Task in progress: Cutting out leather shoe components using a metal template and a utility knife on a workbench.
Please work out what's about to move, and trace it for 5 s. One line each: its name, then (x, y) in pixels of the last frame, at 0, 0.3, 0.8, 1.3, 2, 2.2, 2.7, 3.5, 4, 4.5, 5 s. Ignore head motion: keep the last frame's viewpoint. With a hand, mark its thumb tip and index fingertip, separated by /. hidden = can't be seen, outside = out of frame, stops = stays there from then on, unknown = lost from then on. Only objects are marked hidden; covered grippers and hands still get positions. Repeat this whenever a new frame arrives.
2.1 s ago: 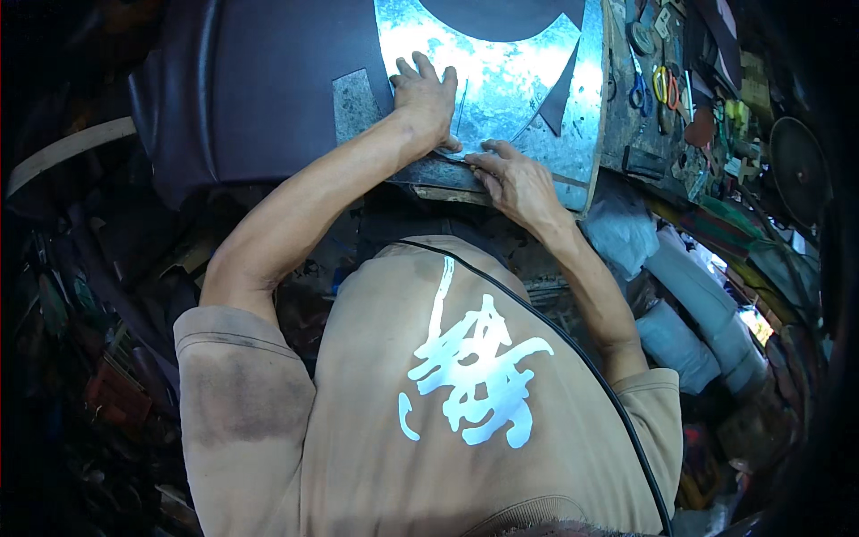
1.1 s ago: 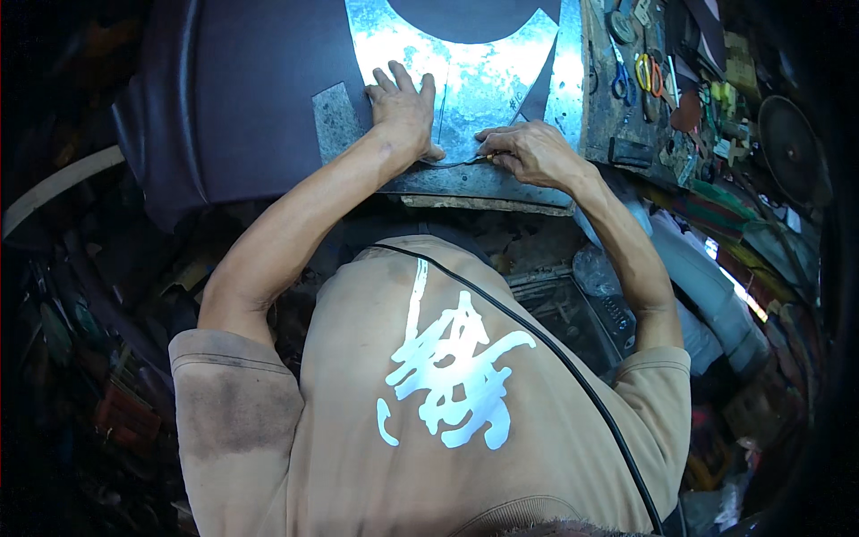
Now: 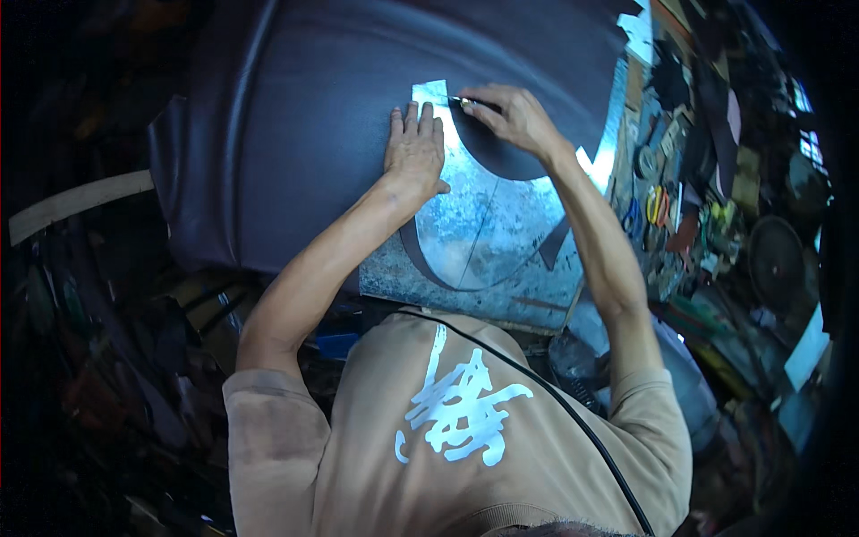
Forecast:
metal utility knife: (470, 102) (440, 79) (437, 82) (454, 79) (469, 78) (465, 92) (462, 123) (489, 169) (514, 184) (549, 175) (572, 152)
left hand: (443, 188)/(435, 117) (443, 189)/(440, 113) (445, 190)/(441, 113) (445, 191)/(442, 115) (444, 192)/(440, 116) (441, 193)/(438, 114) (442, 189)/(440, 110) (460, 224)/(465, 182) (467, 245)/(477, 185) (464, 247)/(475, 187) (461, 249)/(473, 188)
right hand: (473, 102)/(468, 87) (443, 80)/(434, 71) (439, 84)/(432, 75) (456, 79)/(450, 72) (473, 78)/(466, 69) (464, 96)/(460, 80) (455, 120)/(459, 110) (488, 172)/(485, 160) (518, 191)/(512, 179) (555, 177)/(546, 169) (579, 156)/(568, 152)

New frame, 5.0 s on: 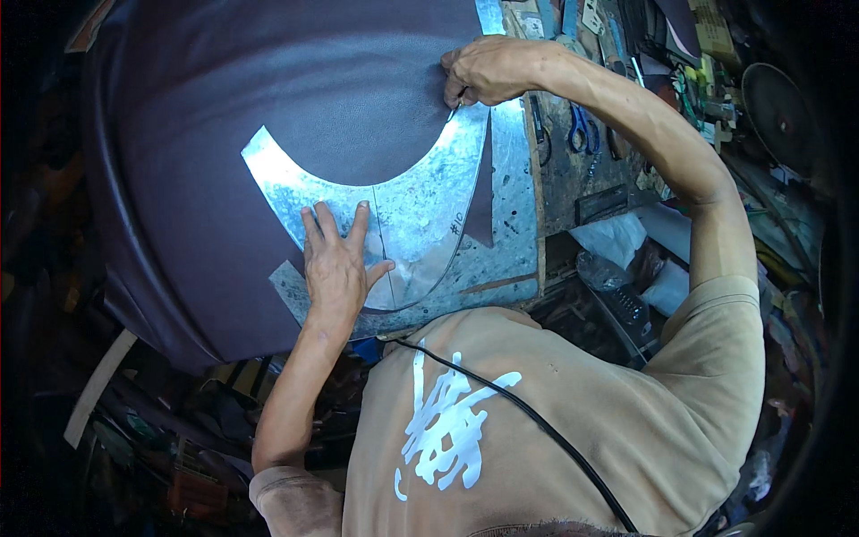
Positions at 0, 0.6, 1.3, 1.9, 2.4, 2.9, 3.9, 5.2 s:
metal utility knife: (459, 98) (465, 74) (501, 92) (481, 101) (511, 122) (504, 133) (490, 141) (455, 287)
right hand: (468, 99)/(455, 99) (474, 65)/(463, 66) (496, 97)/(490, 79) (484, 103)/(477, 89) (512, 124)/(505, 112) (500, 135)/(506, 114) (487, 144)/(494, 129) (450, 289)/(460, 277)

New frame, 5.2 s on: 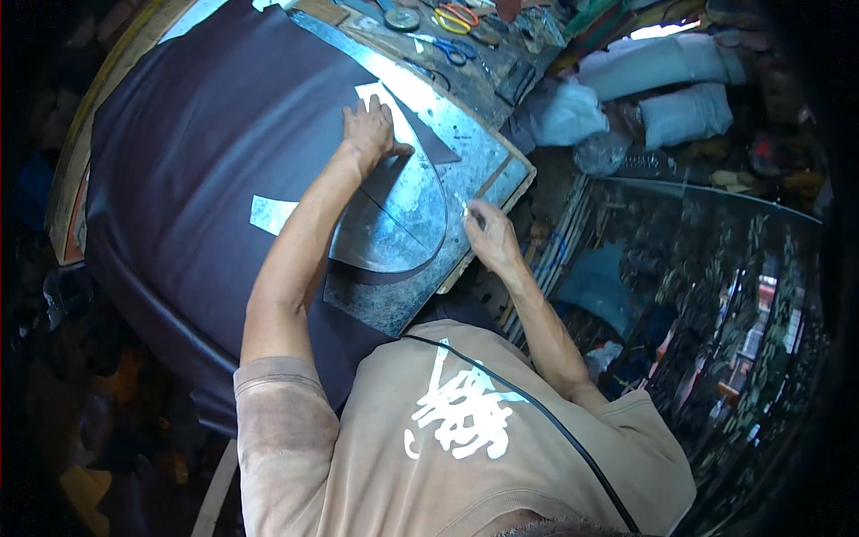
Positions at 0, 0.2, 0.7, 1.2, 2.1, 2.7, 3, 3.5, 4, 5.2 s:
curved metal template: (383, 211) (383, 211) (383, 211) (383, 211) (383, 211) (383, 211) (383, 211) (369, 226) (281, 297) (331, 272)
metal utility knife: (468, 213) (469, 155) (534, 129) (638, 129) (551, 206) (469, 220) (462, 213) (449, 196) (503, 179) outside
U-shaped leather shoe piece: hidden hidden hidden hidden hidden hidden hidden (422, 214) (422, 187) outside
pointed leather offcut: (434, 145) (440, 146) (515, 113) hidden hidden hidden hidden hidden hidden hidden
left hand: (409, 150)/(380, 112) (416, 148)/(399, 133) (399, 152)/(382, 132) (398, 169)/(362, 141) (443, 239)/(406, 204) (439, 251)/(394, 214) (431, 219)/(379, 179) (346, 167)/(327, 169) (233, 250)/(234, 266) (287, 266)/(293, 284)
right hand: (465, 216)/(466, 205) (459, 156)/(470, 144) (522, 111)/(523, 112) (641, 111)/(642, 112) (544, 175)/(535, 168) (446, 189)/(439, 191) (443, 189)/(439, 179) (422, 177)/(423, 181) (478, 166)/(479, 165) outside

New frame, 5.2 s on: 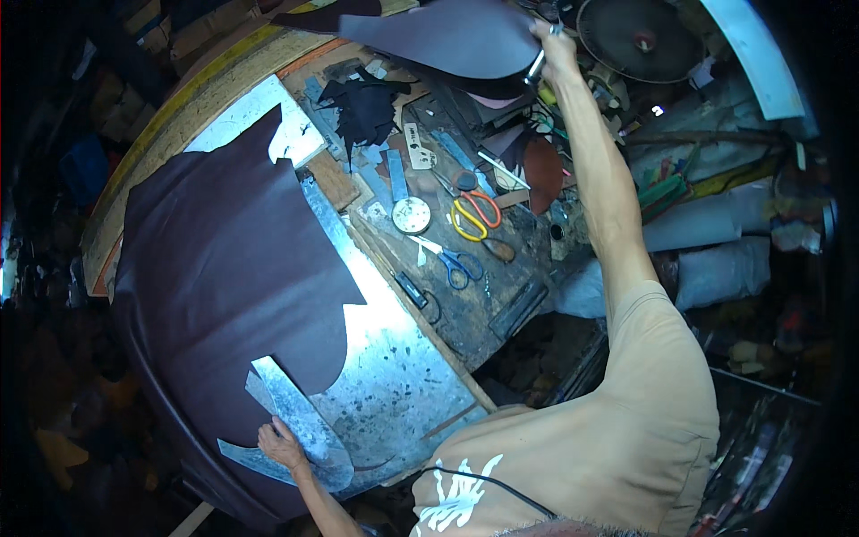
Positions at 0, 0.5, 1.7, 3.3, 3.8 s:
curved metal template: (306, 436) (299, 442) (277, 348) (275, 392) (275, 392)
metal utility knife: (540, 60) (528, 93) (442, 290) (386, 332) (377, 330)
large dark purple leather hide: (221, 302) (221, 302) (221, 302) (242, 355) (246, 360)
U-shaped leather shoe piece: (456, 38) (458, 66) (443, 83) stops
left hand: (274, 418)/(276, 431) (272, 424)/(273, 437) (271, 290)/(261, 292) (306, 479)/(301, 469) (246, 500)/(224, 499)
right hand: (532, 27)/(527, 22) (509, 75)/(512, 73) (417, 282)/(413, 269) (355, 309)/(357, 313) (345, 316)/(358, 321)

